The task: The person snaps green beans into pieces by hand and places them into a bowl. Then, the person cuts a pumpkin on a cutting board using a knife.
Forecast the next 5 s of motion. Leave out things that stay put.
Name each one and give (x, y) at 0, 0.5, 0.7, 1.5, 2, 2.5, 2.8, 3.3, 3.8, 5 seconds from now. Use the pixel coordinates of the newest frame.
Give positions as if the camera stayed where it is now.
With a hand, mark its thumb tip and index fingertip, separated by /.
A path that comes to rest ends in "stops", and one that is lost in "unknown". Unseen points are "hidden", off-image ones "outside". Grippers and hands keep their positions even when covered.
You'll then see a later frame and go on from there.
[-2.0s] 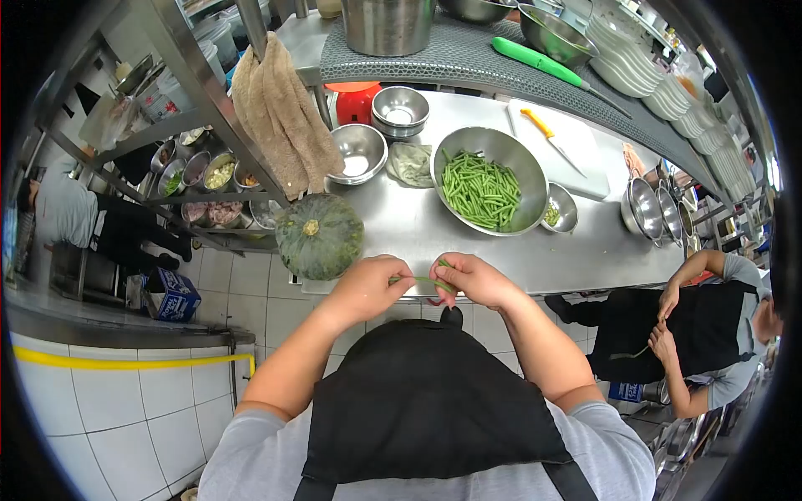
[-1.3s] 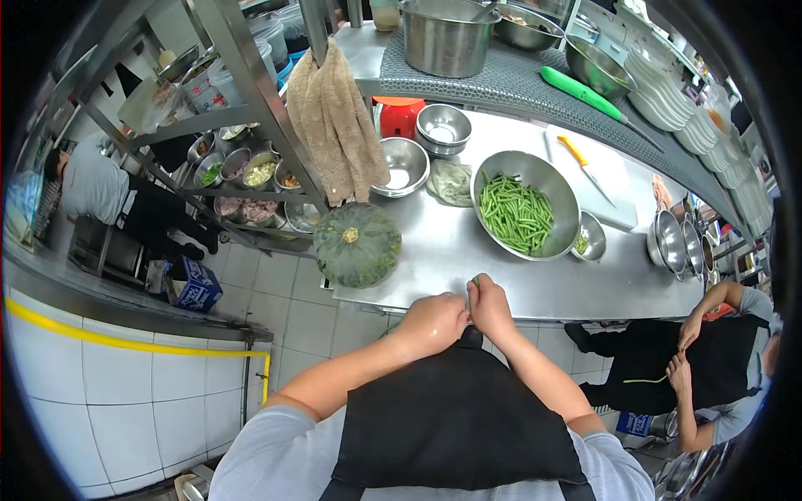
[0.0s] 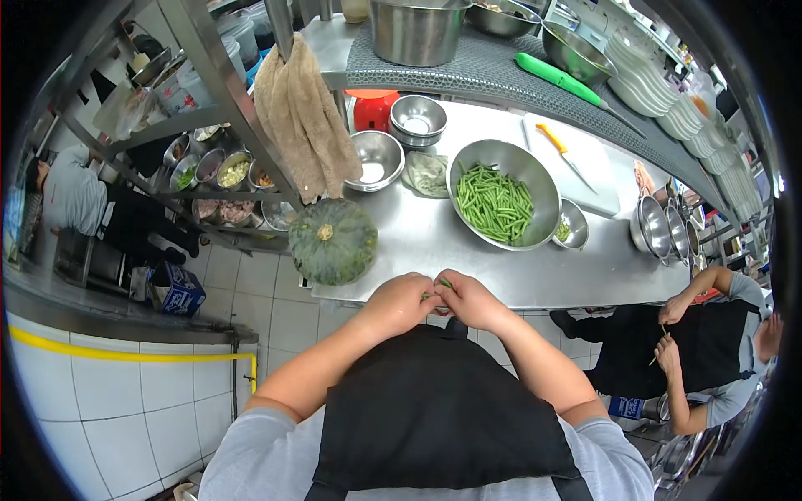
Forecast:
green bean: (436, 289) (443, 287) (446, 275) (446, 288) (454, 294) (451, 284) (451, 282) (448, 274) (450, 281) hidden
left hand: (437, 298)/(429, 293) (432, 294)/(426, 291) (433, 292)/(426, 288) (432, 297)/(426, 294) (440, 298)/(434, 296) (434, 292)/(430, 286) (426, 289)/(421, 288) (429, 285)/(423, 283) (434, 288)/(430, 291) (456, 306)/(442, 320)
right hand: (437, 285)/(438, 291) (440, 292)/(437, 299) (435, 283)/(436, 283) (438, 296)/(438, 296) (460, 267)/(456, 272) (444, 290)/(441, 295) (444, 285)/(445, 282) (439, 280)/(439, 278) (434, 286)/(436, 284) (546, 252)/(543, 252)

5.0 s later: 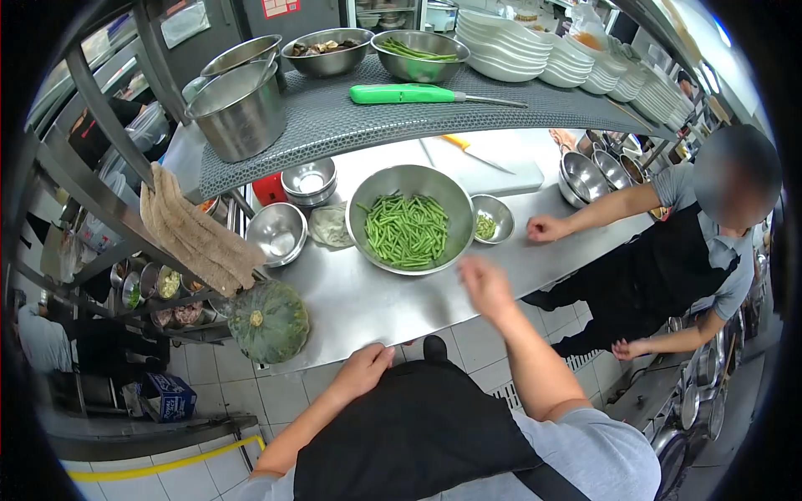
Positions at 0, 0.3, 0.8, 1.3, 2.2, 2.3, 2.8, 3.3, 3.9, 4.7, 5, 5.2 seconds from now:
large steel bowl of green beans: (410, 220) (410, 220) (414, 218) (407, 195) (396, 178) stops
small steel bowl for bean trimmings: (491, 220) (491, 220) (490, 219) (510, 238) (530, 224) (535, 215) (581, 223) (588, 295) (575, 290) (584, 303) stops
green pumpkin: (268, 322) (268, 322) (268, 322) (268, 322) (268, 322) (268, 322) (268, 322) (268, 322) (268, 322) (272, 322) (320, 311) (395, 284)
left hand: (390, 348)/(386, 363) (392, 342)/(385, 355) (403, 268)/(408, 279) (404, 219)/(410, 217) (485, 267)/(481, 251) (499, 266)/(497, 246) (518, 263)/(501, 238) (593, 292)/(592, 270) (569, 253)/(570, 250) (239, 311)/(226, 328) (300, 303)/(272, 305) (381, 270)/(353, 266)
right hand: (459, 266)/(459, 266) (484, 247)/(490, 243) (502, 254)/(506, 244) (522, 265)/(524, 257) (538, 250)/(541, 246) (545, 241)/(547, 237) (595, 248)/(595, 239) (583, 320)/(587, 317) (574, 318)/(578, 313) (594, 325)/(596, 323) stops

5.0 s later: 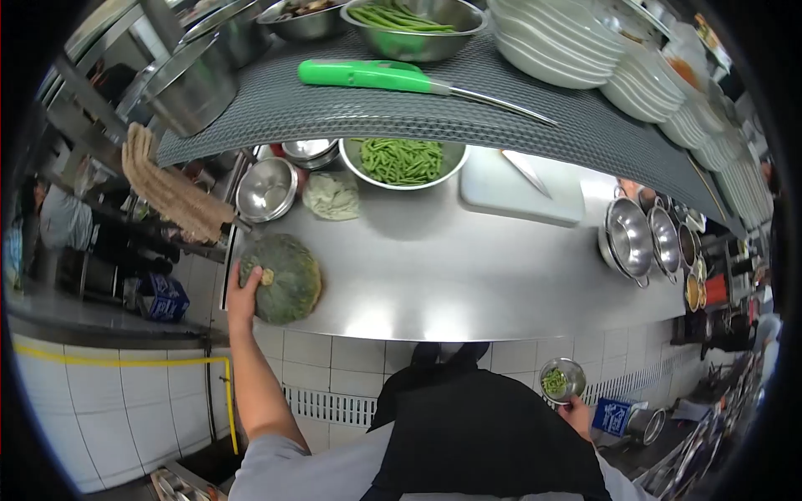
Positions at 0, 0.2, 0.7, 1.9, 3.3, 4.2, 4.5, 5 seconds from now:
small steel bowl for bean trimmings: (561, 380) (561, 375) (582, 386) (673, 396) (714, 279) (695, 199) (693, 168) (671, 130)
green pumpkin: (279, 278) (360, 278) (488, 240) hidden hidden hidden hidden hidden
left hand: (258, 267)/(240, 258) (340, 261)/(322, 245) (469, 214)/(444, 209) (714, 353)/(704, 361) (762, 251)/(761, 267) (710, 184)/(709, 188) (696, 166)/(695, 164) (675, 144)/(674, 144)
right hand: (559, 405)/(564, 403) (557, 402)/(562, 399) (571, 410)/(575, 409) (667, 404)/(666, 407) (716, 291)/(713, 290) (700, 207)/(697, 205) (692, 181)/(689, 179) (675, 137)/(673, 135)

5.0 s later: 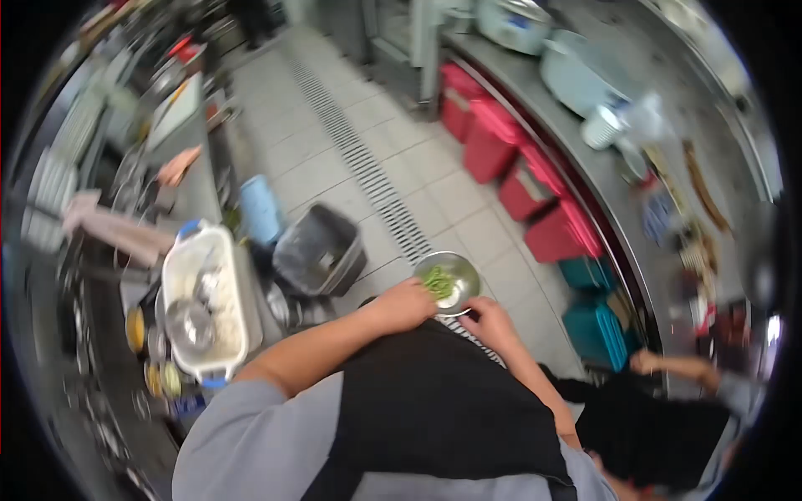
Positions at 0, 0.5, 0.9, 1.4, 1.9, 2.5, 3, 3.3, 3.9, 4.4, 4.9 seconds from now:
small steel bowl for bean trimmings: (446, 282) (328, 230) (297, 257) (254, 188) (215, 111) (178, 206) stops
left hand: (427, 317)/(422, 312) (314, 235)/(323, 237) (277, 265)/(292, 265) (311, 222)/(312, 231) (238, 110)/(236, 109) (192, 148)/(174, 154) (180, 131)/(176, 143) (164, 126)/(158, 134) (156, 148)/(150, 154) (160, 143)/(155, 151) (163, 145)/(161, 152)
right hand: (459, 317)/(463, 309) (468, 228)/(466, 216) (506, 178)/(509, 179) (436, 117)/(439, 119) (344, 63)/(345, 64) (310, 64)/(313, 65) (196, 82)/(197, 83) (172, 96)/(169, 100) (161, 120)/(155, 123) (163, 126)/(159, 129) (146, 139)/(144, 140)

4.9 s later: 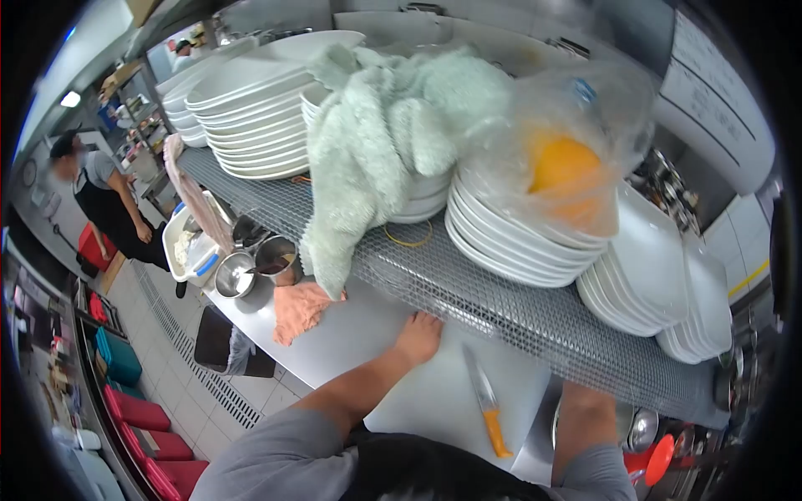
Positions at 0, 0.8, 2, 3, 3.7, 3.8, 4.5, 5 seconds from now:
green pumpkin: hidden (502, 358) (440, 404) (436, 403) (424, 404) stops
knife with orange handle: (486, 402) (486, 402) (507, 446) (494, 468) (452, 431) (450, 426) (454, 419) (464, 435)
left hand: (433, 333)/(435, 323) (470, 319)/(459, 309) (444, 376)/(437, 346) (434, 367)/(425, 349) (470, 370)/(466, 359) (470, 369)/(466, 360) (471, 368)/(468, 357) (473, 390)/(471, 359)
right hand: (553, 316)/(567, 311) (546, 330)/(561, 327) (508, 483)/(523, 462) outside/(520, 483) (486, 445)/(489, 435) (480, 435)/(484, 424) (475, 427)/(479, 426) (476, 447)/(479, 440)

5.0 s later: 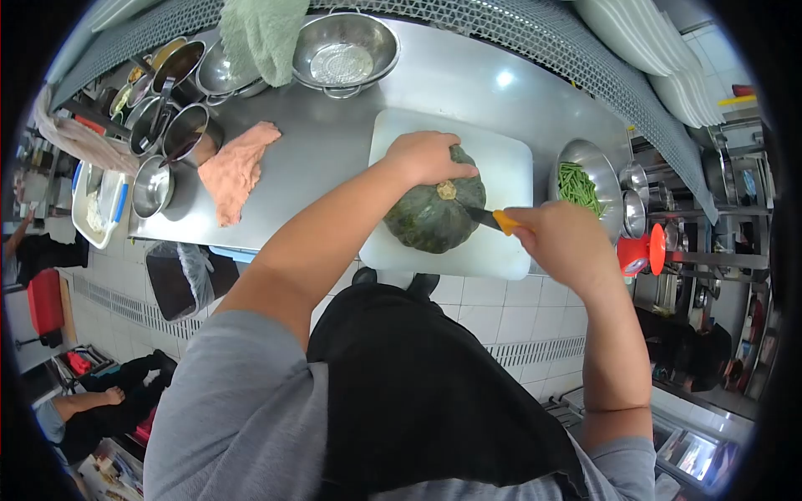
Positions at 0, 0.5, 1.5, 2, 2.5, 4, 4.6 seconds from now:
green pumpkin: (435, 203) (437, 201) (449, 233) (446, 229) (492, 217) (521, 240) (530, 249)
knife with orange handle: (494, 219) (496, 248) (452, 274) (454, 283) (499, 298) (505, 303) (520, 295)
left hand: (473, 172)/(453, 143) (479, 179)/(463, 148) (486, 216)/(481, 183) (480, 199)/(479, 180) (465, 237)/(505, 178) (511, 261)/(542, 216) (529, 261)/(543, 221)
right hand: (521, 225)/(516, 219) (514, 276)/(516, 249) (452, 287)/(459, 286) (457, 292)/(463, 291) (498, 282)/(492, 286) (500, 311)/(495, 315) (523, 305)/(514, 311)

